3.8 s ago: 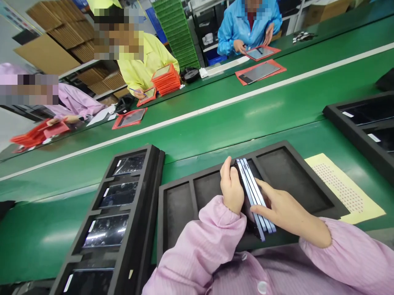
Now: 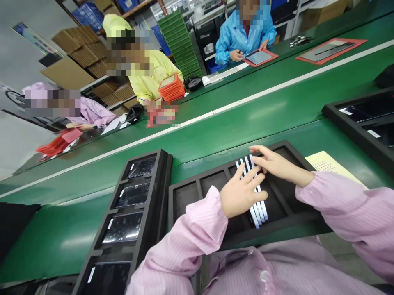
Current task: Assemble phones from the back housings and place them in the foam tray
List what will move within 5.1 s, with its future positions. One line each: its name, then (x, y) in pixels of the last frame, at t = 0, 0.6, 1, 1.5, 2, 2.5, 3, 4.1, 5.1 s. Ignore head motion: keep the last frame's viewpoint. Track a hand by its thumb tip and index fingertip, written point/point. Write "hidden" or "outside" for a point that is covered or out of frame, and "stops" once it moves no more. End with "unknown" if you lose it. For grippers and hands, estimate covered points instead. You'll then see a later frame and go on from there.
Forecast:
stack of blue phones: (253, 193) (252, 195) (248, 191) (249, 192) (248, 191) (250, 193) (258, 191) (260, 245) (246, 233)
left hand: (257, 191)/(261, 195) (234, 178)/(235, 161) (237, 174)/(235, 161) (238, 175)/(235, 163) (241, 182)/(235, 161) (242, 181)/(231, 163) (265, 215)/(248, 195) (255, 247)/(255, 234) (242, 226)/(240, 214)
right hand: (250, 159)/(246, 152) (243, 166)/(235, 161) (244, 173)/(235, 161) (240, 170)/(237, 164) (247, 178)/(236, 160) (244, 179)/(238, 157) (251, 181)/(251, 157) (284, 274)/(282, 247) (302, 165)/(297, 152)

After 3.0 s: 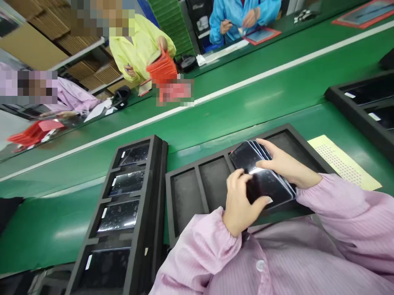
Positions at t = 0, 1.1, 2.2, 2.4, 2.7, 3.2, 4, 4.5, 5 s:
stack of blue phones: (262, 174) (270, 225) (251, 215) (270, 224) (277, 226) (259, 222) (223, 208) (241, 221) (243, 224)
blue phone with black screen: hidden hidden (306, 157) (292, 165) stops
blue phone with black screen: hidden hidden hidden hidden hidden hidden (262, 194) (256, 172) (254, 167)
left hand: (269, 197)/(250, 179) (265, 227)/(262, 215) (247, 208)/(244, 197) (270, 220)/(264, 205) (275, 227)/(269, 204) (248, 203)/(251, 192) (226, 203)/(224, 191) (242, 223)/(238, 208) (243, 234)/(241, 212)
right hand: (255, 164)/(253, 141) (300, 252)/(293, 225) (309, 147)/(303, 133) (288, 154)/(282, 145) (267, 175)/(261, 180) (273, 217)/(258, 219) (250, 182)/(253, 180) (247, 165)/(244, 161) unknown

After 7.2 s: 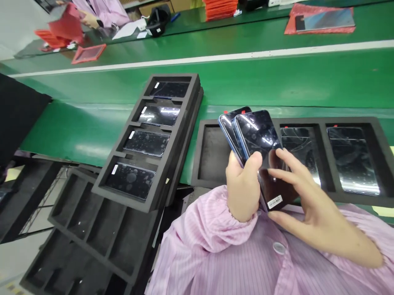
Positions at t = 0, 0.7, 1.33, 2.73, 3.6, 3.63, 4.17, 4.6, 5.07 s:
stack of blue phones: (259, 160) (252, 153) (255, 149) (308, 188) (221, 148) (215, 148) (250, 136) (250, 136) hidden
black foam tray: outside outside outside outside outside outside outside outside (278, 158)
blue phone with white label: hidden hidden hidden hidden hidden hidden hidden outside (225, 146)
blue phone with white label: hidden hidden hidden hidden hidden hidden hidden outside (348, 157)
left hand: (256, 152)/(254, 147) (261, 152)/(256, 148) (259, 153)/(252, 146) (282, 180)/(281, 177) (213, 142)/(212, 132) (211, 141)/(207, 131) unknown
right hand: (271, 207)/(268, 174) (267, 207)/(264, 169) (270, 183)/(280, 149) (354, 195)/(326, 177) (319, 191)/(312, 181) (316, 195)/(310, 185) (391, 199)/(362, 192) outside (330, 156)/(337, 148)

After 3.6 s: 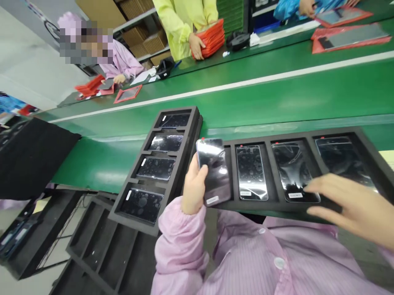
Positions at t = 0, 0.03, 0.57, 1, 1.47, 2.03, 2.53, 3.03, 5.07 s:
stack of blue phones: (214, 172) (210, 172) (239, 158) (239, 158) hidden hidden hidden hidden hidden
black foam tray: hidden hidden hidden outside (279, 171) (272, 174) stops
blue phone with white label: hidden hidden hidden outside (225, 165) (224, 168) (221, 168) stops
blue phone with white label: hidden hidden hidden hidden (259, 171) (259, 171) (240, 163) (257, 170) (255, 172)
blue phone with white label: hidden hidden hidden hidden (294, 173) (294, 173) (325, 164) (289, 172) (289, 172)
blue phone with white label: hidden hidden hidden outside (344, 166) (338, 169) (340, 159) (338, 168) hidden
right hand: (310, 204)/(304, 194) (310, 208)/(305, 198) (380, 208)/(354, 202) outside (328, 166)/(334, 157) (332, 158)/(327, 151) (319, 160)/(318, 145) (350, 171)/(338, 167) unknown

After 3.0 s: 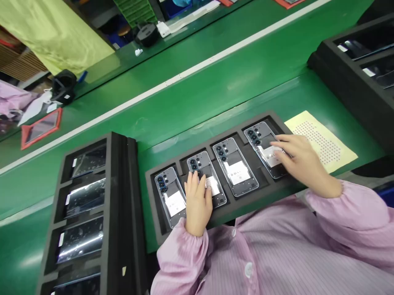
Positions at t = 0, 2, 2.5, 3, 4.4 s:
blue phone with white label: (172, 197) (172, 197) (172, 196) (163, 197) hidden
blue phone with white label: (268, 149) hidden hidden (274, 142) hidden
left hand: (206, 187)/(207, 177) (165, 203)/(162, 201) (162, 196)/(163, 202) (159, 193)/(157, 198) (206, 159)/(217, 151)

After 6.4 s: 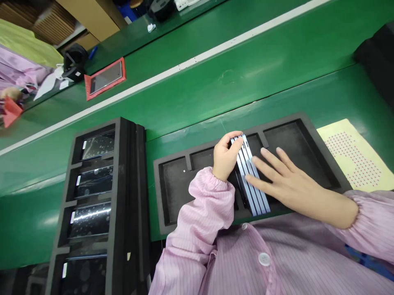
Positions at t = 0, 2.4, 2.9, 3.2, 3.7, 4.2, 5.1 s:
stack of blue phones with white labels: (249, 175) hidden hidden hidden (258, 178) (258, 177) (256, 176)

